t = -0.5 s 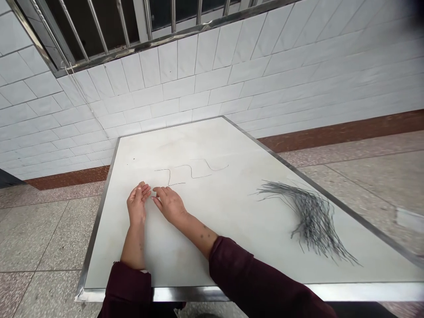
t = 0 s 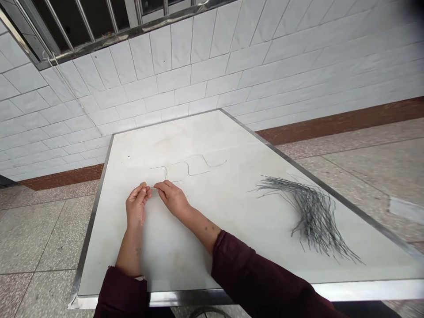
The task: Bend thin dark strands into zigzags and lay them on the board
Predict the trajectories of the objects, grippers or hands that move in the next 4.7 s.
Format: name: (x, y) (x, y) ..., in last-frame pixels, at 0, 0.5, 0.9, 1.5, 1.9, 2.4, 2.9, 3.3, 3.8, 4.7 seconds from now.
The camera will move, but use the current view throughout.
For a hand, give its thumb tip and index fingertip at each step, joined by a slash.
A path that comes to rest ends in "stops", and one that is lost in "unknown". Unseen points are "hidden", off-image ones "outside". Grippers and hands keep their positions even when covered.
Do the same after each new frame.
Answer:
thin dark wire strand: (154, 187) (160, 189) (162, 188) (163, 186) (163, 188) (162, 188) (154, 192) (152, 186) (150, 188) (153, 204)
left hand: (145, 188)/(145, 184) (146, 197)/(150, 184) (143, 195)/(146, 183) (147, 193)/(150, 181) (149, 193)/(154, 182) (149, 193)/(153, 182) (138, 190)/(138, 178) (137, 188)/(136, 178) (136, 188)/(134, 180) (140, 191)/(144, 183)
right hand: (160, 189)/(154, 188) (168, 193)/(158, 194) (169, 189)/(160, 190) (166, 187)/(161, 188) (165, 189)/(161, 191) (163, 190)/(160, 189) (160, 197)/(157, 197) (168, 186)/(162, 183) (165, 193)/(160, 193) (159, 202)/(160, 203)

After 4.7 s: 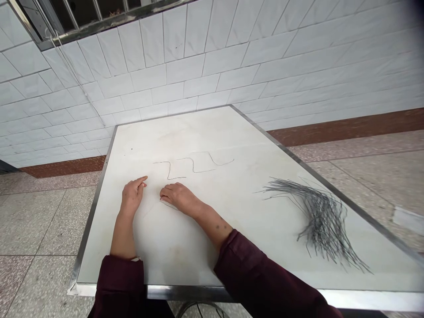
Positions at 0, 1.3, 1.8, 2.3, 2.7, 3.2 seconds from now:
thin dark wire strand: (155, 199) (160, 188) (161, 187) (162, 187) (161, 188) (153, 189)
left hand: (142, 184)/(147, 177) (153, 188)/(155, 180) (155, 188)/(156, 176) (156, 189)/(158, 174) (156, 188)/(158, 176) (147, 185)/(146, 174)
right hand: (161, 197)/(163, 198) (167, 192)/(166, 193) (167, 190)/(165, 191) (167, 189)/(167, 191) (166, 188)/(165, 191) (163, 201)/(160, 203)

